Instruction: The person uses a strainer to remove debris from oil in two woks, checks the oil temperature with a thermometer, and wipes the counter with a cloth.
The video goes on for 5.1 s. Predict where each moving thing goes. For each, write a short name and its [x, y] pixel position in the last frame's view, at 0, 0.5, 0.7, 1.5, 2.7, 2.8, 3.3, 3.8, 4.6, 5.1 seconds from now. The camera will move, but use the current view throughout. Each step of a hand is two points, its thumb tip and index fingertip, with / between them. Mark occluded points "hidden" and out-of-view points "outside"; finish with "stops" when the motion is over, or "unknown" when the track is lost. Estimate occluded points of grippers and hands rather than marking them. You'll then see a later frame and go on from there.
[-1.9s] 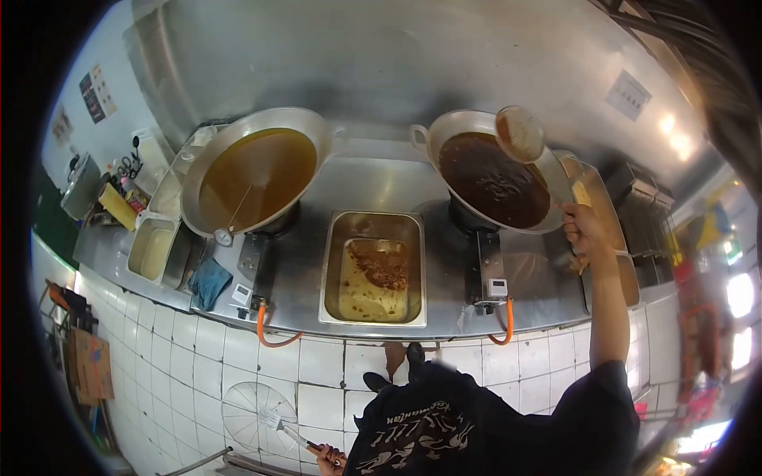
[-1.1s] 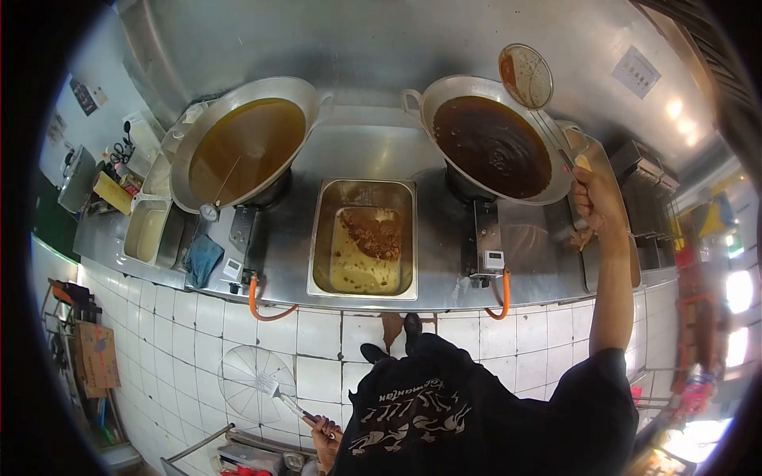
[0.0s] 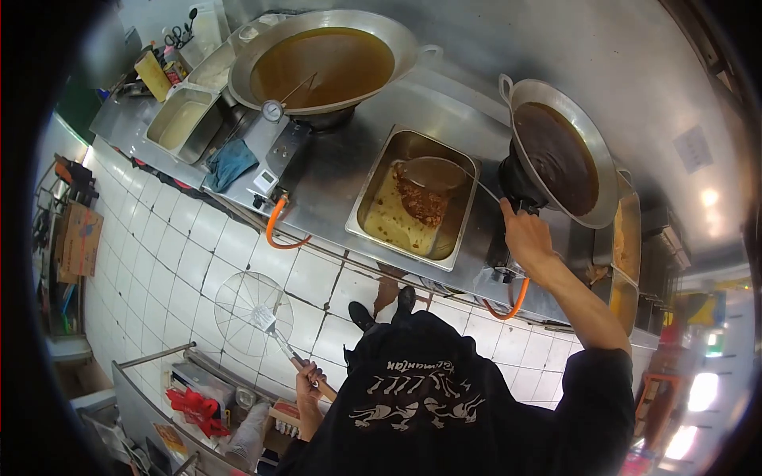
small fine mesh strainer: [433, 174] [433, 167] [435, 175] [562, 97] [562, 154] [557, 159] [551, 141] [561, 129] [565, 130] [595, 105]
large wire skimmer and slotted spatula: [263, 320] [266, 320] [265, 317] [268, 316] [289, 322] [291, 322] [289, 310] stops
left hand: [313, 361]/[306, 363] [314, 360]/[307, 361] [314, 359]/[307, 360] [317, 362]/[309, 366] [343, 366]/[336, 369] [343, 367]/[336, 371] [340, 360]/[331, 360] [332, 358]/[325, 360] stops
right hand: [515, 222]/[509, 199] [510, 219]/[506, 193] [511, 223]/[507, 197] [614, 212]/[605, 206] [612, 198]/[608, 196] [613, 206]/[605, 201] [611, 204]/[602, 199] [612, 204]/[603, 198] [612, 204]/[604, 198] [635, 196]/[627, 195]

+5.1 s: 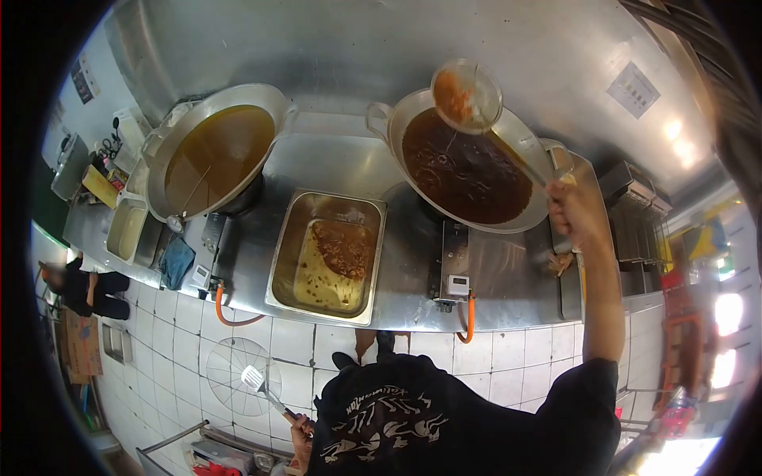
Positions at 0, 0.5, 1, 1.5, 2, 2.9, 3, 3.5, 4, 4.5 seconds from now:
small fine mesh strainer: [467, 96] [481, 62] [456, 141] [494, 65] [510, 50] [326, 177] [317, 225] [312, 238] [332, 222] [483, 92]
large wire skimmer and slotted spatula: [252, 378] [249, 380] [247, 382] [245, 377] [248, 382] [253, 390] [255, 392] [259, 400] stops
left hand: [304, 413]/[299, 415] [302, 414]/[296, 416] [298, 414]/[292, 418] [295, 413]/[290, 415] [299, 417]/[292, 418] [304, 421]/[298, 426] [304, 422]/[298, 427] [307, 427]/[302, 433] [304, 426]/[299, 429] [310, 425]/[305, 431]
right hand: [552, 184]/[542, 185] [575, 161]/[574, 167] [536, 199]/[534, 203] [575, 172]/[571, 173] [582, 163]/[574, 164] [441, 235]/[438, 213] [420, 258]/[409, 235] [408, 276]/[392, 246] [427, 269]/[420, 245] [563, 182]/[556, 172]

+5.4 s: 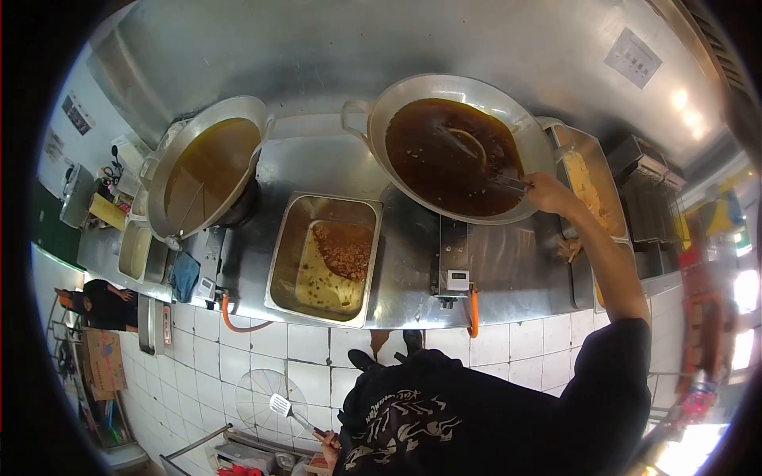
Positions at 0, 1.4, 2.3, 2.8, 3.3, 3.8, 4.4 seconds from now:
small fine mesh strainer: [461, 149] [426, 134] [430, 120] [316, 122] [318, 245] [317, 239] [487, 84]
right hand: [531, 185]/[524, 183] [517, 182]/[510, 176] [523, 180]/[514, 180] [457, 180]/[451, 170] [400, 245]/[384, 226] [418, 247]/[405, 231] [563, 160]/[560, 154]

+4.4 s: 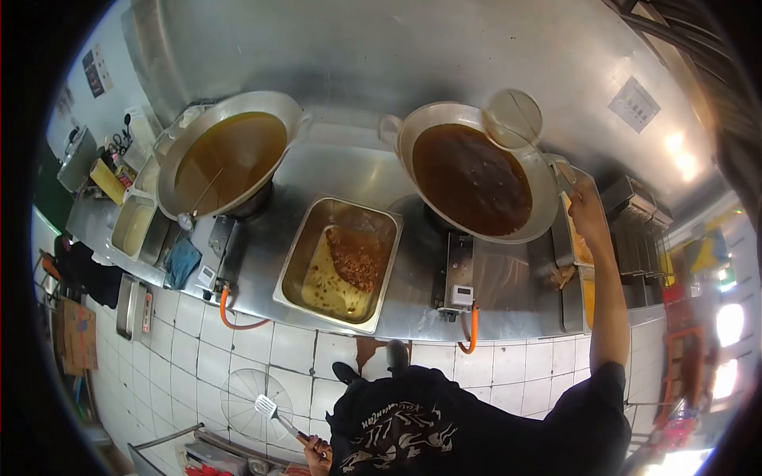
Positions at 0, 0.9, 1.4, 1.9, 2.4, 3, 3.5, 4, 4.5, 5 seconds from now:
small fine mesh strainer: [513, 119] [451, 151] [441, 165] [462, 133] [468, 131] [498, 98] [510, 99] [508, 98] [458, 130] [340, 251]
large wire skimmer and slotted spatula: [265, 406] [275, 420] [267, 402] [265, 398] [268, 402] [271, 406] stops
right hand: [570, 191]/[567, 186] [517, 187]/[513, 184] [527, 205]/[517, 205] [546, 203]/[537, 196] [551, 205]/[542, 200] [573, 200]/[563, 198] [575, 200]/[568, 205] [573, 199]/[564, 203] [537, 210]/[530, 216] [430, 271]/[422, 253]

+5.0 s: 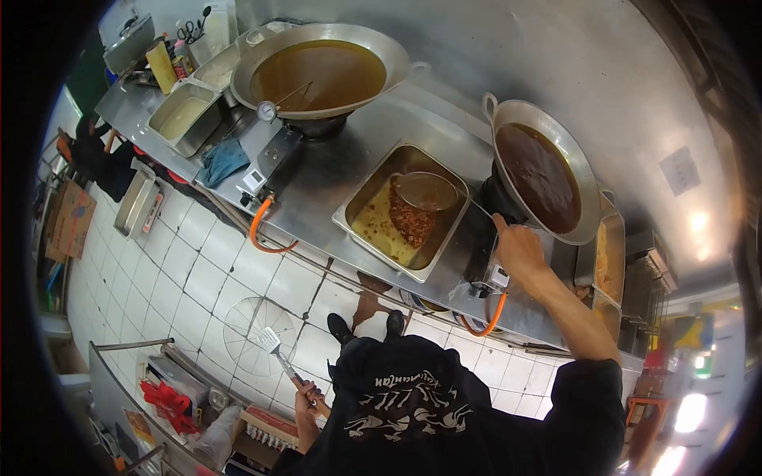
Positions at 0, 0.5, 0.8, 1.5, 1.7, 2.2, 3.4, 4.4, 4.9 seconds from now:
small fine mesh strainer: [426, 192] [423, 185] [426, 192] [405, 199] [434, 196] [435, 179] [539, 162] [546, 145] [556, 145]
right hand: [505, 236]/[501, 218] [501, 236]/[496, 213] [505, 243]/[499, 218] [504, 266]/[492, 239] [517, 256]/[508, 228] [518, 253]/[509, 256] [578, 210]/[574, 207] [593, 221]/[585, 216] [599, 223]/[590, 218]

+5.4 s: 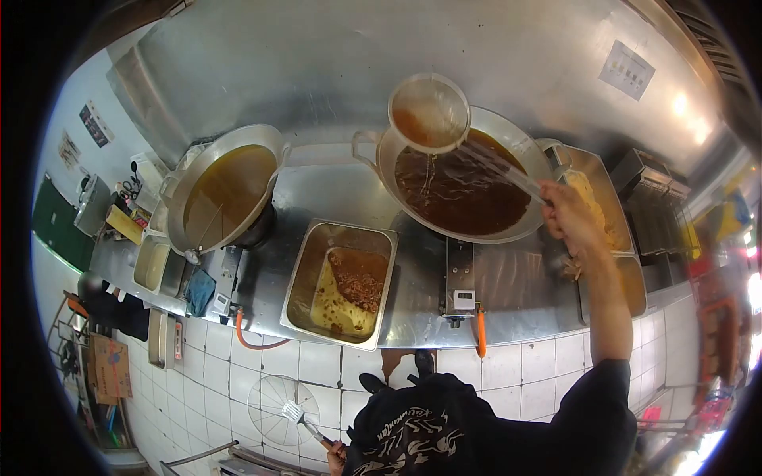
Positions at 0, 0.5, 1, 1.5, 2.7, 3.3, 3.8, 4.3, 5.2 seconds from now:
small fine mesh strainer: [429, 113] [431, 158] [433, 153] [457, 59] [327, 210] [330, 270] [332, 278] [302, 321] [328, 273]
right hand: [548, 186]/[534, 180] [524, 205]/[516, 217] [527, 202]/[520, 213] [571, 149]/[559, 159] [437, 246]/[443, 237] [410, 287]/[396, 266] [396, 294]/[384, 274] [385, 331]/[370, 312] [427, 283]/[429, 272]

